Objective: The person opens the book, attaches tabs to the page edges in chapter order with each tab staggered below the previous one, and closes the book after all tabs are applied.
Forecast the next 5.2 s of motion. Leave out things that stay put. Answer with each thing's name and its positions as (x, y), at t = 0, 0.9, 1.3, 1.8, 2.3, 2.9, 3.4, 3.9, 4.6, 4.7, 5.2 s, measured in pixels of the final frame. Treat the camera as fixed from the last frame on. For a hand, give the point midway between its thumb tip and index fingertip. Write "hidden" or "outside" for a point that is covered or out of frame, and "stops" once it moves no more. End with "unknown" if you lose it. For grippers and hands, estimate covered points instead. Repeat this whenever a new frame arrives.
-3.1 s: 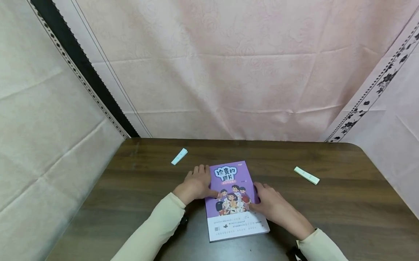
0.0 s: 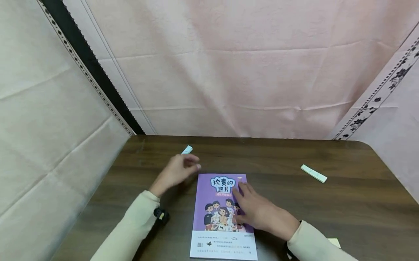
blue sticky tab pad: (185, 152) (193, 153) (221, 156) (243, 160) (245, 163) (245, 163) (245, 163) (245, 163) (260, 165) (265, 164) (274, 175)
left hand: (198, 164) (186, 160) (213, 159) (234, 162) (236, 161) (217, 197) (217, 205) (217, 205) unknown

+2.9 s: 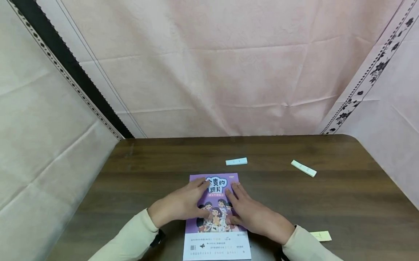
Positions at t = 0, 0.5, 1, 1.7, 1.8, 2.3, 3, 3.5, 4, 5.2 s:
blue sticky tab pad: (236, 162) (236, 162) (236, 162) (252, 163) (257, 162) (265, 172) (269, 183) stops
yellow sticky tab pad: (318, 236) (318, 236) (318, 236) (318, 236) (318, 236) (318, 236) (318, 236) (318, 236) (309, 233) (271, 205)
left hand: (210, 198) (210, 206) (210, 206) unknown
right hand: (225, 205) (227, 196) (238, 162) (252, 164) (257, 164) (266, 173) (277, 187) (299, 227) (303, 236) (270, 191)

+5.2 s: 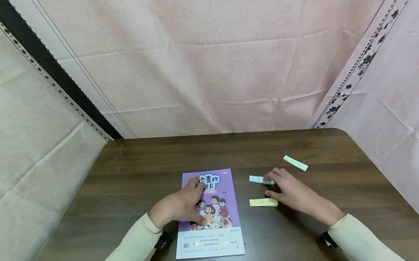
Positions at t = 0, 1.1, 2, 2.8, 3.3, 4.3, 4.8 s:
purple illustrated book: (209, 212) (209, 212) (209, 212) (209, 212) (209, 212) (209, 211) (215, 201)
green sticky tab pad: (295, 163) (295, 163) (294, 162) (275, 164) (257, 168) stops
right hand: (263, 188) (263, 180) (293, 166) (277, 166) (258, 169) (231, 219) (236, 210)

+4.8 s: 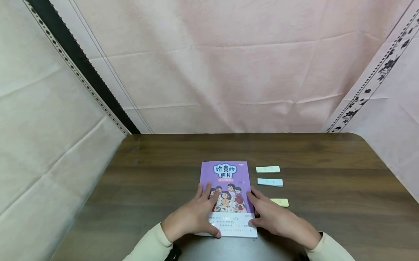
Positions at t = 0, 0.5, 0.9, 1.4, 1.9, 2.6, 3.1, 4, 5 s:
purple illustrated book: (226, 197) (225, 189) (226, 188) (225, 185) (225, 181) (225, 181) (225, 181) (225, 181) (220, 181)
blue sticky tab pad: (270, 182) (270, 182) (270, 182) (264, 181) (268, 172) stops
yellow sticky tab pad: (277, 202) (277, 202) (277, 202) (277, 202) (277, 202) (268, 188) stops
green sticky tab pad: (268, 169) (268, 169) (266, 168) (265, 160) stops
left hand: (220, 212) (220, 202) (220, 202) unknown
right hand: (246, 207) (249, 191) (258, 184) (258, 184) (257, 188) (259, 207) (244, 160) (233, 158) (218, 179)

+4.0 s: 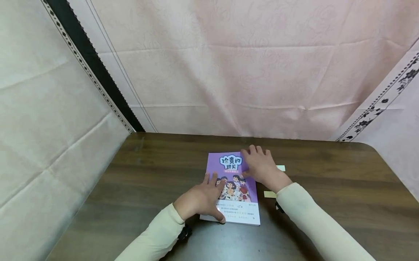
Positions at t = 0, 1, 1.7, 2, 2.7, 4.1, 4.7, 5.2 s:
purple illustrated book: (230, 186) (225, 186) (206, 186) stops
left hand: (225, 200) (209, 172) (167, 185) (187, 175) (216, 184) (219, 185) (226, 171) (182, 168)
right hand: (239, 162) (224, 184) (229, 195) (229, 195) (232, 188) (239, 162) (224, 174) (226, 188)

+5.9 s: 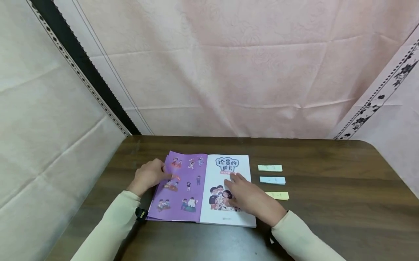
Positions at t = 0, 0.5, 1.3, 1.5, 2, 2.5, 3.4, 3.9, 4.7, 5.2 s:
left hand: (166, 176) (207, 194) (214, 189) (214, 190) (214, 189) (215, 189) (213, 189) (216, 167) (163, 185) (166, 190)
right hand: (224, 193) (225, 192) (229, 182) (234, 167) (233, 164) (233, 162) (233, 177) (220, 177) (216, 205) (216, 206)

